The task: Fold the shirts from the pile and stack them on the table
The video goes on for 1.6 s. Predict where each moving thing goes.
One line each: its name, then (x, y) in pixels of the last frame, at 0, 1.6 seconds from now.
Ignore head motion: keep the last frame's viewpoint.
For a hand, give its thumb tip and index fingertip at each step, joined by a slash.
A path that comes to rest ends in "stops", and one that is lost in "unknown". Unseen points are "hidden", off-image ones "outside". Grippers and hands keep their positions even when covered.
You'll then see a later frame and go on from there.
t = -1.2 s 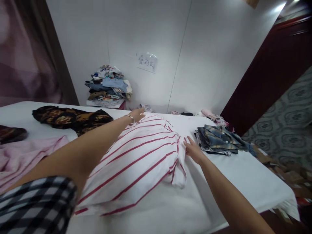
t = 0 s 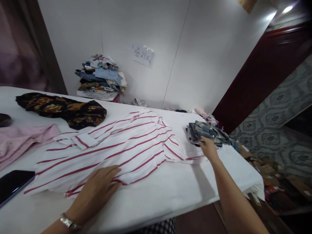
right hand: (200, 142)/(199, 137) (166, 125)/(168, 120)

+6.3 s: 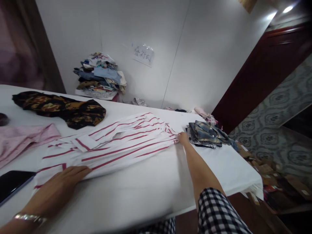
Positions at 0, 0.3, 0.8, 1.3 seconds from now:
white shirt with red stripes: (119, 146) (130, 158) (133, 160) (136, 158)
left hand: (73, 184)/(91, 173) (74, 199)/(94, 187) (81, 197)/(88, 179) (107, 147)/(105, 147)
right hand: (178, 135)/(178, 135) (195, 155)/(193, 154) (170, 154)/(168, 145) (156, 155)/(156, 147)

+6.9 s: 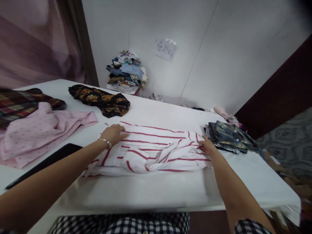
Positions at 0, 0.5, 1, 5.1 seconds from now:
white shirt with red stripes: (149, 150) (151, 148) (152, 148) (170, 151)
left hand: (126, 131)/(123, 131) (136, 164)/(141, 150) (139, 171)/(144, 159) (164, 133)/(159, 134)
right hand: (198, 140)/(201, 134) (199, 148)/(194, 139) (198, 155)/(194, 155) (171, 142)/(170, 135)

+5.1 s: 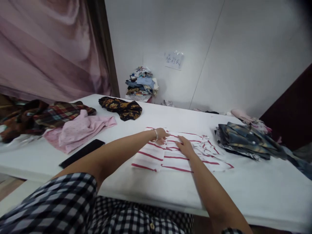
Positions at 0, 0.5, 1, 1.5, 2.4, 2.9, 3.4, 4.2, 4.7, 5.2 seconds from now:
white shirt with red stripes: (175, 151) (175, 150) (154, 149) (154, 150) (167, 148) (169, 150) (170, 152) (175, 131) (158, 150) (158, 152)
left hand: (169, 133)/(165, 134) (149, 138)/(146, 140) (126, 139)/(124, 140) (127, 139)/(125, 140) (162, 130)/(162, 128) (158, 146)/(155, 138) (167, 132)/(167, 125) (179, 112)/(177, 110) unknown
right hand: (176, 142)/(177, 136) (177, 143)/(175, 139) (163, 147)/(163, 141) (141, 147)/(144, 138) (174, 135)/(167, 135) (172, 149)/(174, 138) (184, 175)/(183, 177) (185, 142)/(186, 141) (181, 163)/(176, 162) (182, 159)/(185, 152)

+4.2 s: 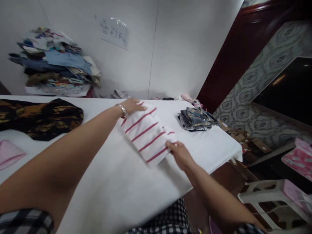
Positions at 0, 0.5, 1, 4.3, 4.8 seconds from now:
white shirt with red stripes: (149, 133) (134, 165) (134, 166) (198, 114) hidden
right hand: (166, 143)/(164, 141) (165, 165)/(160, 167) (163, 159)/(162, 149) (205, 110)/(204, 109) unknown

